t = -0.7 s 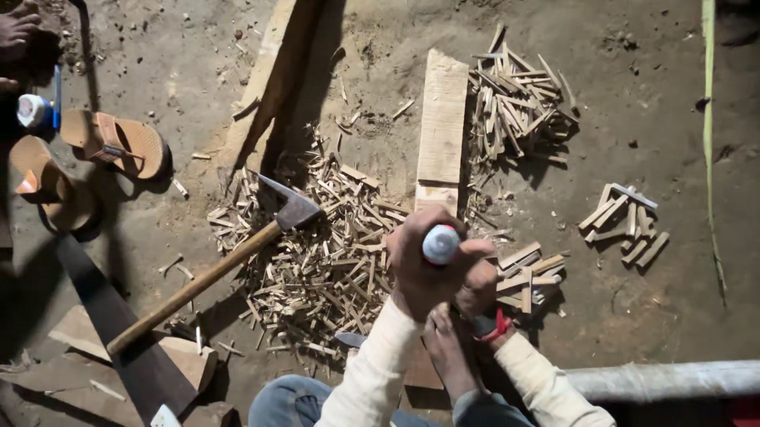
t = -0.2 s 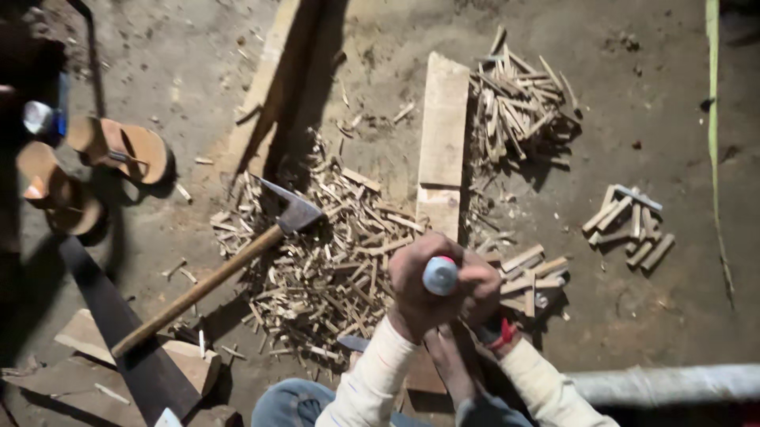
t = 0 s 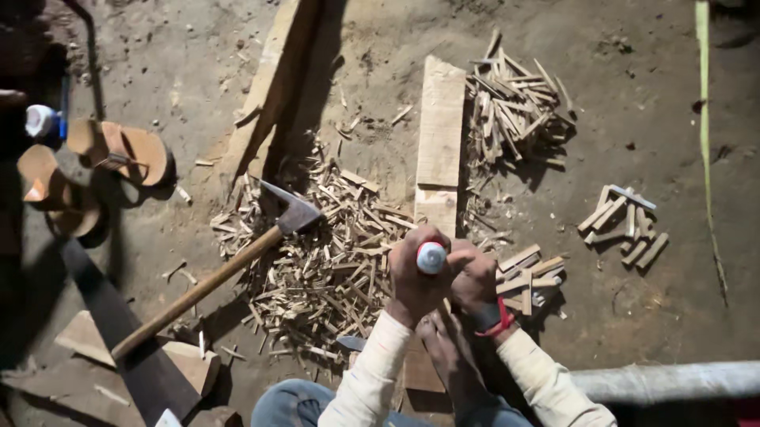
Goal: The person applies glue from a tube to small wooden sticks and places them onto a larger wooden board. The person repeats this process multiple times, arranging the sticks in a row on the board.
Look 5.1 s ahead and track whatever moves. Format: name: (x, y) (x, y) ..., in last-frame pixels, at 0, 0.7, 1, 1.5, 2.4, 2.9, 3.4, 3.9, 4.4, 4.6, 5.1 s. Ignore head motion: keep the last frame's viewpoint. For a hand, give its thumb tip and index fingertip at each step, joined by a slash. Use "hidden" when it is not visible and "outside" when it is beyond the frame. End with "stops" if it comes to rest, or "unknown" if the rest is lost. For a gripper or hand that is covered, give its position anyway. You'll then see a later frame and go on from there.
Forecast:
red and blue tube-like tool with silver end: (431, 257) (367, 248) (389, 236) (408, 230) (445, 243) (440, 244) (387, 266) (392, 240) (389, 277) (380, 277) (391, 302)
small wooden stick: hidden (437, 270) (443, 276) hidden hidden hidden hidden (594, 233) stops
left hand: (470, 258)/(438, 243) (420, 229)/(378, 216) (441, 226)/(402, 209) (460, 219)/(423, 205) (500, 249)/(462, 219) (482, 245)/(449, 227) (428, 258)/(394, 241) (434, 227)/(404, 218) (426, 259)/(400, 248) (421, 260)/(391, 252) (431, 284)/(404, 278)
right hand: (436, 263)/(442, 252) (433, 254)/(433, 239) (445, 256)/(443, 245) (444, 265)/(445, 257) (447, 269)/(444, 256) (451, 263)/(446, 252) (518, 224)/(523, 216) (638, 240)/(659, 219) (416, 332)/(412, 316) (523, 390)/(510, 353) (527, 262)/(531, 247)

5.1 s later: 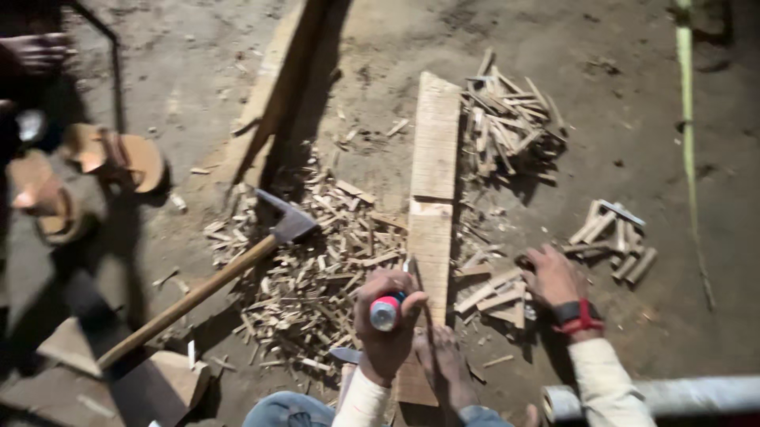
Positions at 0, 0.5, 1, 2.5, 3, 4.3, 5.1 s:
red and blue tube-like tool with silver end: (385, 313) (395, 315) (363, 294) (435, 261) (456, 312) (414, 279) (352, 270)
small wooden stick: (506, 276) (507, 251) (447, 254) hidden hidden hidden (439, 281)
left hand: (425, 295)/(398, 288) (433, 296)/(406, 289) (397, 275)/(365, 267) (505, 268)/(455, 240) (517, 309)/(464, 282) (455, 260)/(414, 254) (387, 256)/(351, 245)
right hand: (520, 274)/(524, 259) (525, 256)/(526, 243) (447, 264)/(442, 243) (431, 281)/(434, 264) (441, 294)/(442, 280) (442, 273)/(444, 262) (443, 267)/(442, 254)

